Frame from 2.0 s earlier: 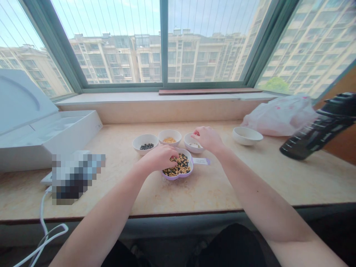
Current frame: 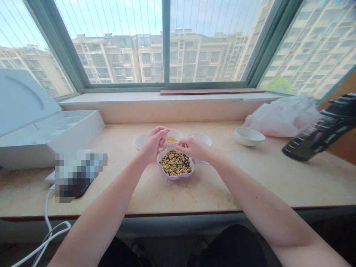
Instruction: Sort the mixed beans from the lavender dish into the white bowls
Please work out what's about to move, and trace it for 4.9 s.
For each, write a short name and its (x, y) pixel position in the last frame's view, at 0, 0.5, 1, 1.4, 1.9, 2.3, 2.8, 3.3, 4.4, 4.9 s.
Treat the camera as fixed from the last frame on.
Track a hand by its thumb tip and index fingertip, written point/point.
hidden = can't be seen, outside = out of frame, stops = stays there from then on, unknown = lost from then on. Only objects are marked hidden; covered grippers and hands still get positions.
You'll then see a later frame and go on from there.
yellow soybean: hidden hidden hidden (171, 160) (172, 145) (175, 138) (183, 131) (176, 140) hidden hidden
left hand: (170, 131)/(168, 134) (168, 138)/(168, 139) (169, 146)/(171, 146) (169, 147)/(170, 148) (169, 146)/(170, 149) (171, 150)/(173, 153) (171, 152)/(174, 156) (173, 155)/(174, 160) (170, 165)/(171, 170) (172, 162)/(171, 167)
right hand: (177, 148)/(177, 152) (175, 150)/(176, 155) (173, 163)/(174, 164) (172, 163)/(173, 166) (171, 149)/(170, 150) (174, 139)/(174, 141) (182, 125)/(181, 134) (176, 141)/(175, 144) (179, 140)/(177, 141) (179, 141)/(178, 142)

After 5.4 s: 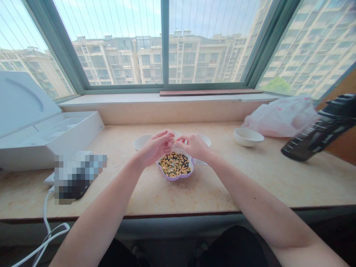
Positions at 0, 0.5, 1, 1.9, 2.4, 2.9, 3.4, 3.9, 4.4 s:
small green bean: (171, 134) (165, 129) (176, 138) (196, 132) hidden hidden hidden hidden hidden
yellow soybean: hidden hidden hidden hidden hidden (181, 164) (170, 132) (151, 127) (158, 127)
left hand: (175, 134)/(173, 139) (165, 127)/(164, 131) (177, 140)/(176, 141) (179, 158)/(180, 161) (180, 172)/(178, 172) (180, 167)/(178, 168) (170, 132)/(171, 133) (151, 126)/(148, 129) (158, 127)/(157, 128)
right hand: (177, 143)/(176, 145) (177, 142)/(176, 144) (175, 137)/(178, 145) (195, 133)/(194, 135) (198, 138)/(196, 140) (193, 137)/(193, 138) (186, 137)/(185, 140) (171, 154)/(170, 158) (171, 154)/(170, 158)

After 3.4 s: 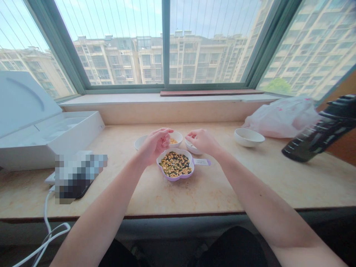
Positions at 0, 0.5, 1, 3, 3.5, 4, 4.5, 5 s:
yellow soybean: (171, 132) (152, 127) (159, 127) hidden hidden hidden hidden hidden
yellow soybean: hidden hidden hidden (171, 164) (174, 142) (188, 128) (181, 134) (175, 142)
left hand: (171, 132)/(172, 133) (152, 126)/(149, 129) (158, 127)/(158, 129) (169, 145)/(173, 142) (169, 145)/(171, 145) (173, 151)/(176, 155) (173, 153)/(177, 155) (174, 154)/(177, 157)
right hand: (187, 138)/(186, 140) (171, 154)/(171, 158) (171, 154)/(171, 158) (171, 167)/(172, 169) (173, 141)/(174, 149) (186, 123)/(181, 138) (179, 132)/(180, 139) (175, 143)/(175, 144)

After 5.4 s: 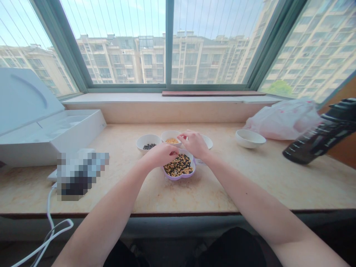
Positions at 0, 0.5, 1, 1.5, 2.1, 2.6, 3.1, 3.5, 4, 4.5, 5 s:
small green bean: hidden hidden hidden (181, 164) (172, 135) (167, 128) (176, 139) (178, 139) (178, 140) (200, 140) hidden
left hand: (175, 155)/(178, 159) (180, 168)/(178, 170) (179, 167)/(179, 172) (180, 166)/(181, 169) (176, 131)/(172, 143) (169, 124)/(168, 137) (179, 142)/(176, 143) (176, 140)/(176, 141) (177, 141)/(179, 139) (178, 160)/(179, 161) (182, 172)/(178, 172)
right hand: (179, 137)/(177, 140) (179, 140)/(177, 140) (179, 143)/(177, 144) (178, 143)/(176, 144) (178, 144)/(176, 145) (177, 144)/(176, 146) (178, 141)/(176, 144) (178, 142)/(175, 143) (176, 141)/(175, 144) (201, 141)/(200, 144) (193, 139)/(192, 141)

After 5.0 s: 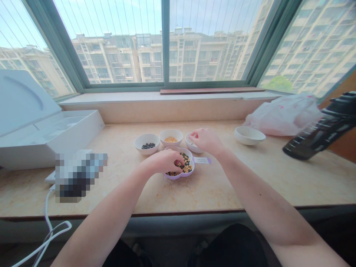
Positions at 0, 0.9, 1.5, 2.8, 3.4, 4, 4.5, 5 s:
black bean: hidden (181, 152) (154, 123) (153, 130) hidden hidden hidden hidden
yellow soybean: hidden hidden hidden hidden hidden (169, 164) (171, 152) (182, 133)
left hand: (181, 171)/(177, 171) (182, 153)/(182, 157) (156, 118)/(157, 132) (153, 131)/(155, 131) (148, 143)/(148, 142) (154, 143)/(154, 145) (154, 142)/(155, 145) (161, 144)/(164, 145)
right hand: (191, 137)/(191, 139) (186, 138)/(185, 141) (177, 145)/(178, 149) (175, 149)/(176, 153) (176, 169)/(174, 167) (170, 167)/(171, 169) (172, 154)/(173, 157) (183, 132)/(186, 138)

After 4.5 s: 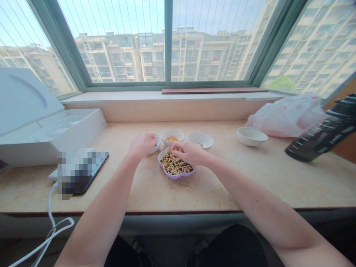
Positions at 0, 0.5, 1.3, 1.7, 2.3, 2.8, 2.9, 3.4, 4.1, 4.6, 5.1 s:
yellow soybean: (172, 151) (184, 132) (178, 138) hidden hidden hidden hidden hidden hidden hidden hidden
small green bean: hidden hidden hidden hidden hidden hidden (180, 165) (181, 142) (161, 124) (177, 139) (181, 140)
left hand: (155, 141)/(156, 144) (163, 144)/(165, 144) (159, 147)/(157, 152) (160, 148)/(157, 152) (172, 155)/(173, 157) (178, 165)/(175, 171) (178, 165)/(174, 170) (181, 145)/(177, 150) (163, 118)/(162, 135) (181, 139)/(174, 144) (180, 145)/(181, 146)
right hand: (174, 153)/(174, 156) (185, 131)/(187, 137) (178, 140)/(178, 141) (179, 134)/(178, 134) (182, 137)/(179, 137) (183, 137)/(181, 138) stops

